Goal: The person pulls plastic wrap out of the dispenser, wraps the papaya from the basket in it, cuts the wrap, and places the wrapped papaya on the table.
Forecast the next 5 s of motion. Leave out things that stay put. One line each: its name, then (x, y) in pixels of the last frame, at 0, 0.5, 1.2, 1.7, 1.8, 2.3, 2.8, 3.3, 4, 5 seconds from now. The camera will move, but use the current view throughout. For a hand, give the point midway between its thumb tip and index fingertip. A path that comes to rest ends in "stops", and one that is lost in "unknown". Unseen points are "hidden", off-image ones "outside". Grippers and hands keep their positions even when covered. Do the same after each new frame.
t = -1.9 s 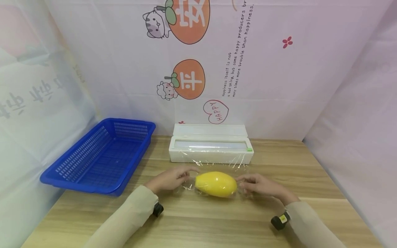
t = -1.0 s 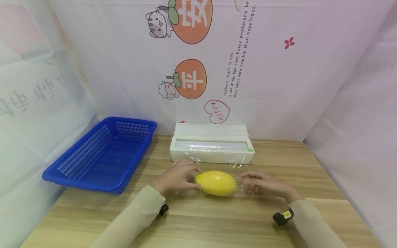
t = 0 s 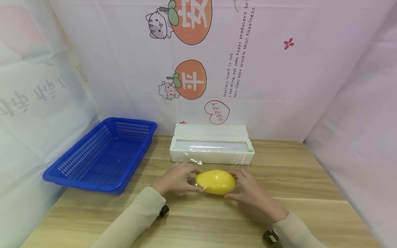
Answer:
yellow papaya: (216, 182) (215, 182) (215, 176) (215, 171) (215, 170) (214, 168) stops
clear plastic wrap sheet: (215, 175) (215, 175) (214, 170) (214, 167) stops
left hand: (207, 183) (206, 182) (204, 175) (202, 169) (202, 168) (203, 163) (212, 166) stops
right hand: (231, 184) (230, 183) (231, 176) (233, 173) (232, 171) (231, 168) (230, 167) (229, 163) (229, 168) (242, 152)

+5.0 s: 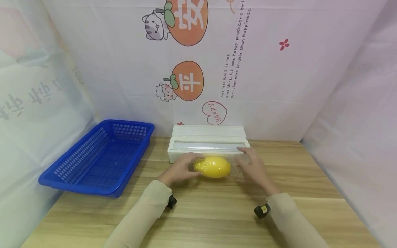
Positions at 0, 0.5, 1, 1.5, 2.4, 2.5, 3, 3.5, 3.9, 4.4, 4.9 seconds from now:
clear plastic wrap sheet: (213, 165) (213, 165) (197, 166) stops
green slide cutter: (248, 151) (248, 151) (248, 151) (248, 151) (247, 149) (247, 149) (245, 151) (240, 151) (237, 151) (233, 151) (231, 151)
left hand: (207, 166) (207, 166) (216, 158) (242, 150) (251, 150) (251, 151) (249, 152) (243, 151) (241, 151) (237, 151) (235, 151)
right hand: (240, 153) (248, 146) stops

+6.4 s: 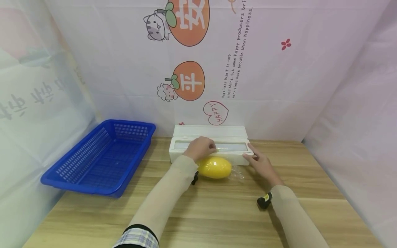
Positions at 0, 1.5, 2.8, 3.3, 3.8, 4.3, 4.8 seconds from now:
green slide cutter: (216, 151) (206, 150) (190, 149) (190, 150) (187, 149) (182, 149) (179, 149)
left hand: (220, 151) (211, 151) (195, 150) (194, 150) (191, 150) (185, 149) (181, 149)

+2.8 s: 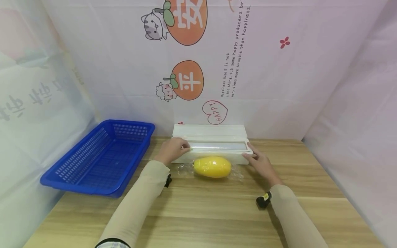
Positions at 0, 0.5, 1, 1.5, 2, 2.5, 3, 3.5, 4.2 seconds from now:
green slide cutter: (189, 149) (189, 149) (187, 149) (181, 149) (178, 149) (176, 149) (172, 149) stops
left hand: (194, 150) (194, 150) (190, 149) (184, 149) (181, 149) (179, 149) (175, 149) (175, 148) (204, 161)
right hand: (250, 148) (250, 148) (250, 148) (250, 148) (250, 148) (250, 148) (250, 148) (251, 148) (232, 160)

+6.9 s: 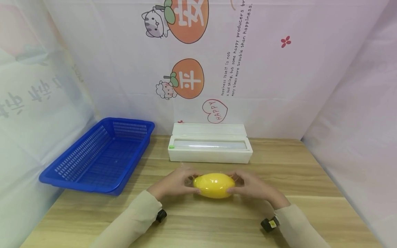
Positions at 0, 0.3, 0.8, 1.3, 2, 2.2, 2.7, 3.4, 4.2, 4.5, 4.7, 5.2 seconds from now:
left hand: (207, 184) (207, 184) (204, 182) (202, 175) (211, 177) (211, 178) (211, 177) (212, 174) (212, 181) (212, 177) (213, 176) (213, 173)
right hand: (230, 183) (231, 184) (231, 183) (231, 176) (229, 175) (230, 170) (225, 180) (225, 175) (224, 176) (224, 174) (225, 175) (220, 174)

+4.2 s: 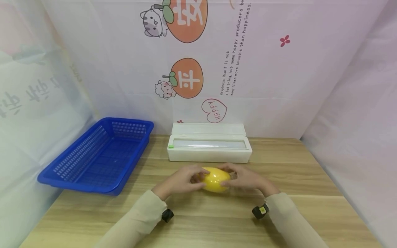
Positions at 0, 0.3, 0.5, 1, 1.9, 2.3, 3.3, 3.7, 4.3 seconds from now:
left hand: (212, 180) (211, 177) (212, 175) (212, 173) (215, 194) (211, 190) (213, 187) (216, 182) (217, 187)

